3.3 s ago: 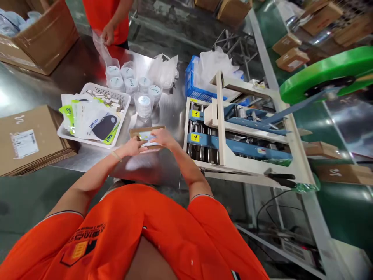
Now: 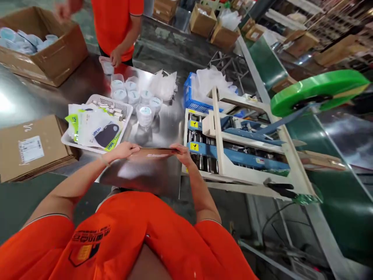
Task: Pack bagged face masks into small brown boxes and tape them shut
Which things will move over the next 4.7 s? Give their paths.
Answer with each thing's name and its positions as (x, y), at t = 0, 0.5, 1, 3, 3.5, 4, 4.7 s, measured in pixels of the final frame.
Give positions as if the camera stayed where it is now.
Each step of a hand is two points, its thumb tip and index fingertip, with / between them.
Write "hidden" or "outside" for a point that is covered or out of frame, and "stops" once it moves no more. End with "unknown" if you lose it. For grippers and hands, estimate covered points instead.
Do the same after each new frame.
small brown cardboard box: (153, 153) (155, 154) (151, 149) (152, 148) (149, 141) (154, 137) (149, 141)
bubble-wrapped white jars: (145, 115) (145, 115) (145, 115) (153, 141) hidden hidden hidden
left hand: (140, 150)/(140, 152) (158, 137)/(157, 134) (145, 152)/(139, 151) (146, 151)/(137, 131) (145, 152)/(145, 144) (150, 154)/(148, 139) (151, 155)/(147, 139)
right hand: (170, 150)/(168, 148) (153, 156)/(146, 155) (147, 151)/(145, 153) (162, 127)/(165, 134) unknown

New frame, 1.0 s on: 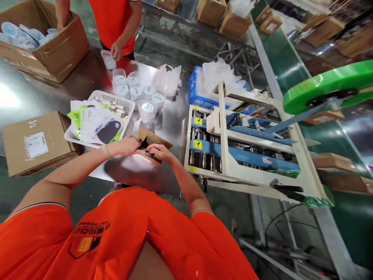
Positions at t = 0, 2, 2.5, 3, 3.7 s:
small brown cardboard box: (152, 148) (155, 147) (153, 140) (161, 138) (156, 142)
bubble-wrapped white jars: (147, 113) (154, 139) hidden hidden hidden
left hand: (146, 150)/(140, 149) (148, 149)/(139, 129) (146, 150)/(146, 141) (151, 152)/(150, 137) (152, 153)/(148, 136)
right hand: (148, 150)/(146, 151) (164, 125)/(167, 132) unknown

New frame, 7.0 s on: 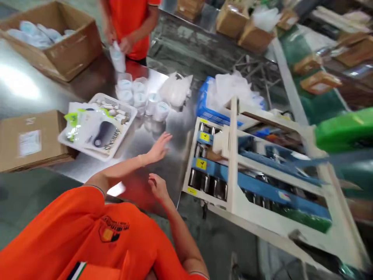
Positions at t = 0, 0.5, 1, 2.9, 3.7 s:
small brown cardboard box: (30, 140) (32, 140) (43, 169) (151, 152) (143, 151)
left hand: (167, 147)/(169, 136) (8, 158)/(9, 160) (41, 195)/(32, 204) (149, 153)/(149, 139) (132, 163)/(131, 138)
right hand: (148, 181)/(145, 177) (60, 159)/(65, 152) unknown

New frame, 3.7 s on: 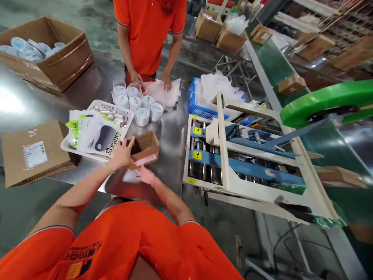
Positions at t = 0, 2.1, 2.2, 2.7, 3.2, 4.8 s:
small brown cardboard box: (144, 150) (152, 140) (151, 141) (146, 144) (149, 144) (144, 150)
bagged face mask: (100, 137) (100, 137) (100, 137) (100, 137) (100, 140) (145, 149)
left hand: (135, 162)/(132, 140) (146, 159)/(146, 147) (146, 158)/(147, 144) (145, 159)/(144, 147) (146, 152)/(145, 141) (144, 156)/(142, 152)

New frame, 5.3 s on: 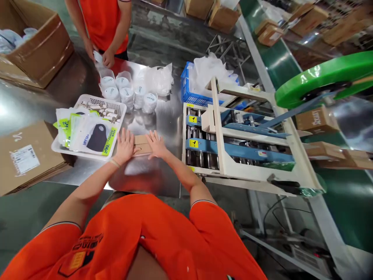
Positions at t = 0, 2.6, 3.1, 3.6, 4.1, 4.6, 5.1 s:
small brown cardboard box: hidden (149, 157) (158, 151) (158, 151) (153, 149) (142, 139) (140, 144)
left hand: (140, 148)/(132, 134) (135, 155)/(132, 159) (159, 133)/(157, 134) (154, 153)/(147, 152) (155, 145)/(143, 135) unknown
right hand: (149, 157)/(145, 135) (169, 156)/(165, 152) (159, 156)/(153, 154) (159, 146)/(159, 148) (154, 161)/(160, 139) (149, 147)/(147, 144) (141, 101)/(148, 94)

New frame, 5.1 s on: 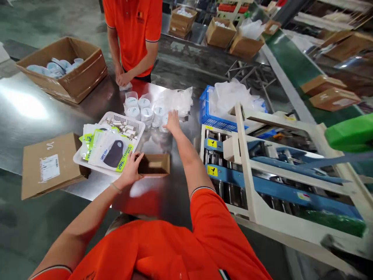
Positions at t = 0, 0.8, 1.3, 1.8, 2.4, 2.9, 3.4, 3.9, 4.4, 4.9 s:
small brown cardboard box: (153, 165) (163, 173) (161, 164) (169, 158) (161, 163) (159, 163) stops
bagged face mask: (110, 152) (110, 152) (110, 152) (110, 152) (110, 152) (110, 153) (136, 123) (154, 162) (159, 164) (159, 159)
bubble-wrapped white jars: (167, 121) (161, 163) hidden hidden hidden hidden hidden hidden hidden hidden
left hand: (141, 174)/(145, 154) (153, 173)/(148, 152) (153, 173)/(152, 166) (156, 171)/(157, 157) (157, 171)/(153, 161) unknown
right hand: (160, 122)/(167, 115) (173, 153)/(181, 160) unknown

